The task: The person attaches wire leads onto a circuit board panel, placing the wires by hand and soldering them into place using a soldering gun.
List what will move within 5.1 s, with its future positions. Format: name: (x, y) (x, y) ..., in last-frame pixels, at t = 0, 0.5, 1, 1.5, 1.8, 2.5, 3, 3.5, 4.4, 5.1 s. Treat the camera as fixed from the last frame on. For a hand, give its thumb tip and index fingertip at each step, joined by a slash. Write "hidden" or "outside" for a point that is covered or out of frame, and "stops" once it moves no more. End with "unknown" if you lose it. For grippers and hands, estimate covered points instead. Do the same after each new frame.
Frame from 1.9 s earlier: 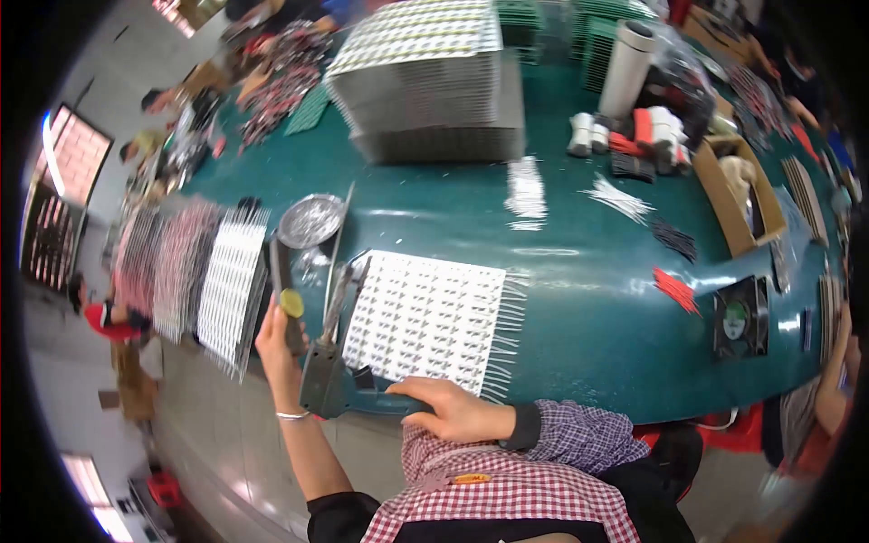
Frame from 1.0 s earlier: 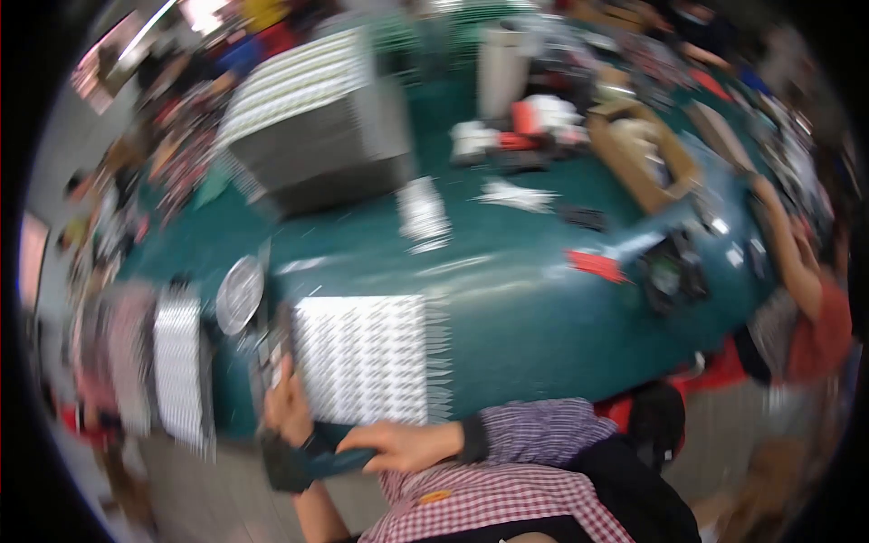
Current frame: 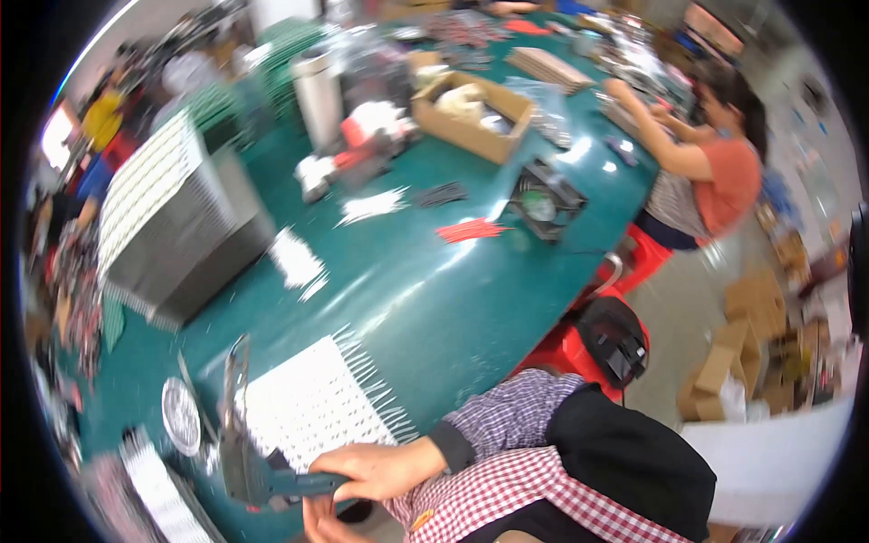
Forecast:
dark green soldering gun: (242, 459) outside (251, 540) (255, 519) (260, 519) (290, 506) (307, 506) (356, 503) (358, 495) (360, 504)
small bunch of white wire leads: (314, 288) (314, 288) (317, 287) (320, 287) (322, 292) (323, 354) (334, 384) (341, 406) stops
left hand: (322, 517)/(301, 508) (284, 537)/(258, 508) outside/(258, 522) (291, 523)/(263, 503) (298, 523)/(267, 503) (330, 514)/(291, 493) (356, 513)/(306, 497) (385, 508)/(358, 501) (381, 497)/(369, 495) (386, 505)/(380, 506)
right hand: (344, 501)/(316, 481) (257, 375)/(255, 373) (271, 312)/(268, 310) (331, 286)/(327, 279) (331, 284)/(326, 282) (336, 348)/(331, 344) (356, 374)/(341, 375) (370, 400)/(346, 400) stops

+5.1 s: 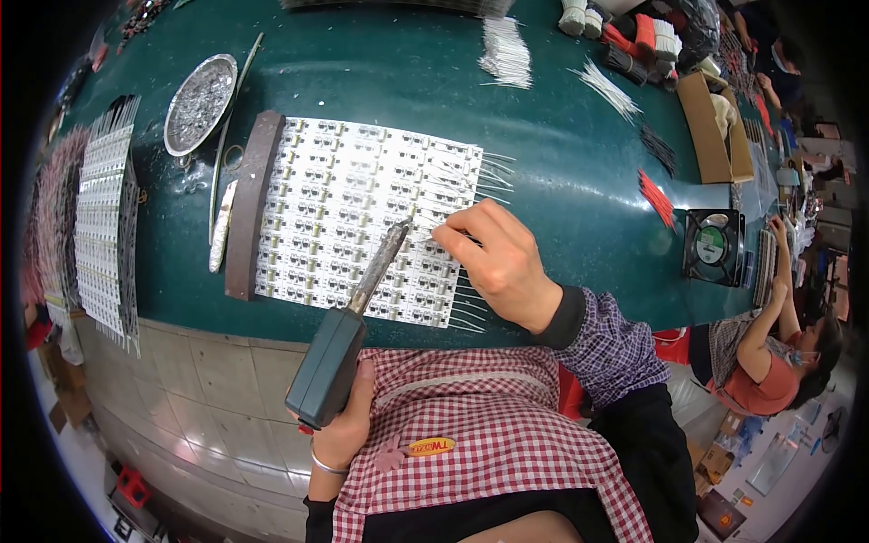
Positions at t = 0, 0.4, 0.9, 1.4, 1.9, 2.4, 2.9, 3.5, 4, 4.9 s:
dark green soldering gun: (334, 346) (340, 348) (350, 346) (349, 346) (335, 356) (344, 354) (349, 350) (333, 363) (341, 362) (340, 366)
small bunch of white wire leads: (429, 232) (428, 234) (429, 236) (427, 237) (426, 238) (425, 240) (426, 240) (454, 240) (421, 250) (422, 251)
left hand: (364, 369)/(355, 363) (368, 373)/(348, 349) (372, 369)/(360, 357) (371, 368)/(360, 356) (370, 377)/(353, 367) (375, 375)/(361, 366) (374, 375)/(362, 366) (371, 381)/(360, 371) (374, 381)/(360, 374) (372, 386)/(361, 379)
right hand: (460, 248)/(443, 232) (459, 249)/(446, 234) (457, 254)/(445, 236) (456, 255)/(443, 238) (457, 257)/(445, 239) (456, 263)/(440, 243) (455, 258)/(436, 241) (481, 253)/(468, 240) (449, 261)/(433, 252) (451, 261)/(433, 250)

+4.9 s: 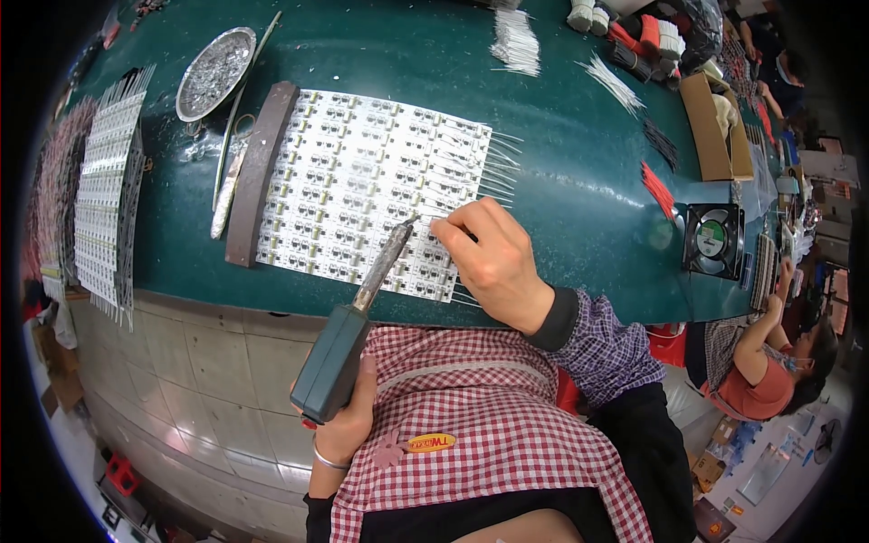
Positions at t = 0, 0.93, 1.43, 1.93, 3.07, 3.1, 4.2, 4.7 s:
dark green soldering gun: (338, 342) (346, 339) (338, 347) (337, 348) (334, 353) (334, 353) (351, 352) (323, 357)
small bunch of white wire leads: (428, 225) (425, 234) (424, 234) (430, 245) (427, 237) (430, 235) (419, 252) hidden
left hand: (369, 365)/(359, 357) (369, 362)/(356, 351) (368, 371)/(351, 355) (367, 371)/(364, 359) (365, 379)/(348, 357) (365, 379)/(348, 357) (375, 377)/(360, 365) (355, 377)/(337, 354)
right hand: (456, 238)/(440, 224) (451, 246)/(436, 234) (451, 247)/(436, 235) (454, 257)/(444, 248) (452, 253)/(443, 244) (455, 255)/(448, 246) (430, 254)/(436, 249) (439, 243)/(447, 239)

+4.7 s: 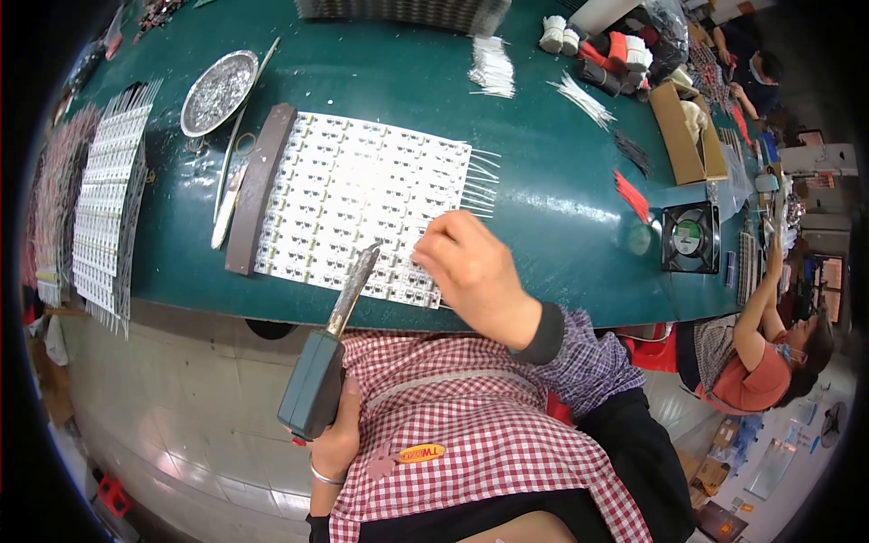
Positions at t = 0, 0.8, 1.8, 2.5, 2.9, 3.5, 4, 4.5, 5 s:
left hand: (349, 386)/(331, 364) (342, 380)/(323, 359) (342, 379)/(324, 366) (343, 378)/(332, 372) (344, 378)/(333, 374) (342, 379)/(332, 374) (341, 378)/(332, 374) (341, 381)/(330, 375) (357, 388)/(342, 379)
right hand: (426, 252)/(434, 248) (447, 166)/(449, 163) (440, 166)/(444, 166) (444, 164)/(441, 159) (442, 163)/(441, 158) (446, 169)/(448, 165) (449, 173)/(453, 163) (493, 190)/(492, 182) (422, 266)/(425, 262)

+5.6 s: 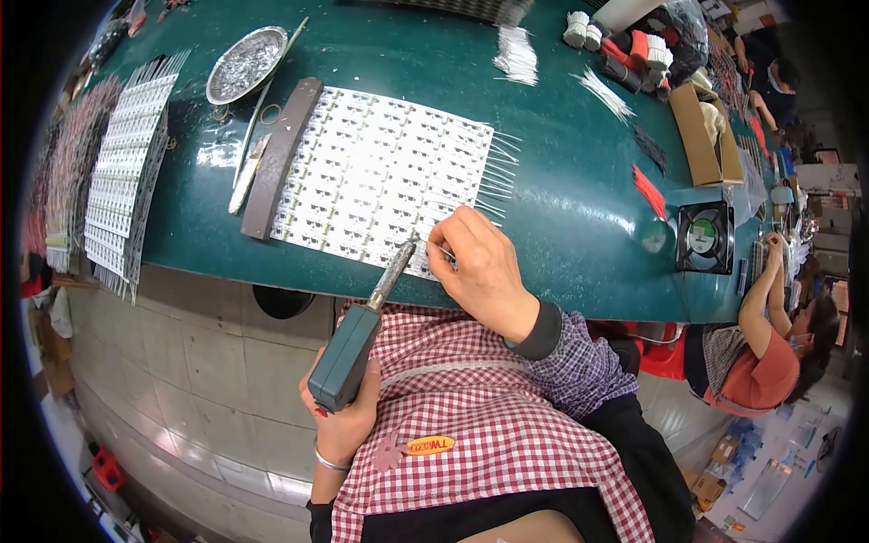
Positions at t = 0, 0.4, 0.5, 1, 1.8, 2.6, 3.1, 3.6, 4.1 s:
dark green soldering gun: (352, 339) (328, 343) (325, 338) (311, 315) (316, 297) (312, 308) (308, 317) (313, 346) (341, 354)
small bunch of white wire leads: hidden hidden hidden (510, 82) (512, 80) (502, 70) (510, 92) (428, 240) (424, 252)
left hand: (377, 365)/(362, 354) (358, 367)/(344, 348) (356, 363)/(340, 341) (347, 338)/(321, 311) (349, 324)/(328, 301) (351, 334)/(330, 312) (350, 344)/(324, 317) (350, 373)/(318, 341) (366, 374)/(349, 363)
right hand: (438, 244)/(443, 241) (437, 246)/(444, 243) (438, 246)/(444, 243) (523, 88)/(524, 81) (528, 86)/(526, 83) (525, 88)/(524, 90) (526, 100)/(521, 99) (445, 249)/(438, 238) (455, 264)/(436, 250)

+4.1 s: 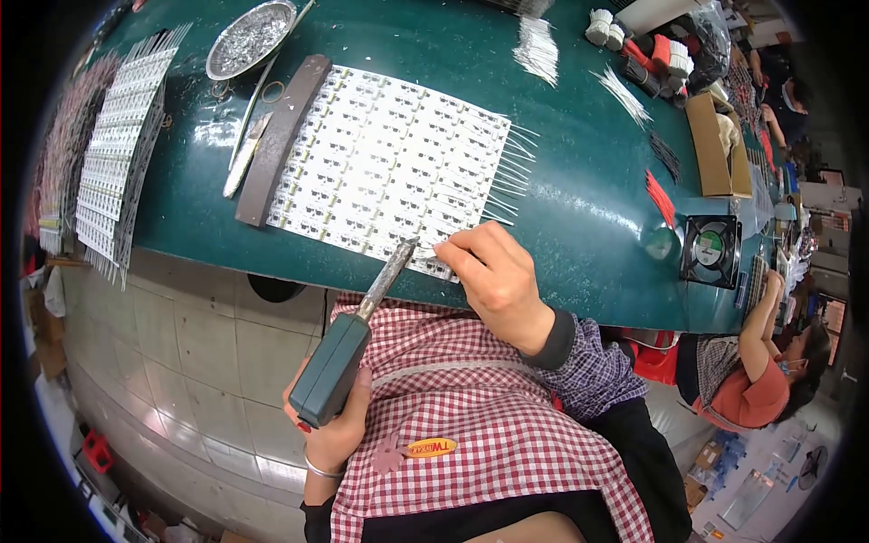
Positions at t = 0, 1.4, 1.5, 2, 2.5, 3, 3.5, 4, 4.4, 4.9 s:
dark green soldering gun: (338, 350) (342, 348) (324, 356) (279, 352) (323, 360) (343, 353) (327, 361) (327, 364) (340, 361) (335, 366)
small bunch of white wire leads: (430, 247) (431, 248) (431, 248) (446, 249) (427, 257) (427, 255) (427, 254) (429, 265) stops
left hand: (363, 371)/(346, 359) (363, 374)/(348, 361) (359, 379)/(332, 357) (328, 399)/(303, 349) (353, 389)/(336, 364) (371, 381)/(353, 370) (360, 392)/(339, 368) (359, 394)/(336, 367) (363, 384)/(351, 377) (362, 392)/(343, 378)
right hand: (461, 261)/(444, 246) (462, 261)/(442, 247) (462, 262)/(442, 247) (469, 270)/(460, 250) (455, 271)/(440, 255) (454, 269)/(437, 255) (456, 269)/(439, 253) (457, 279)/(444, 266) (455, 276)/(438, 263) (457, 275)/(437, 261)

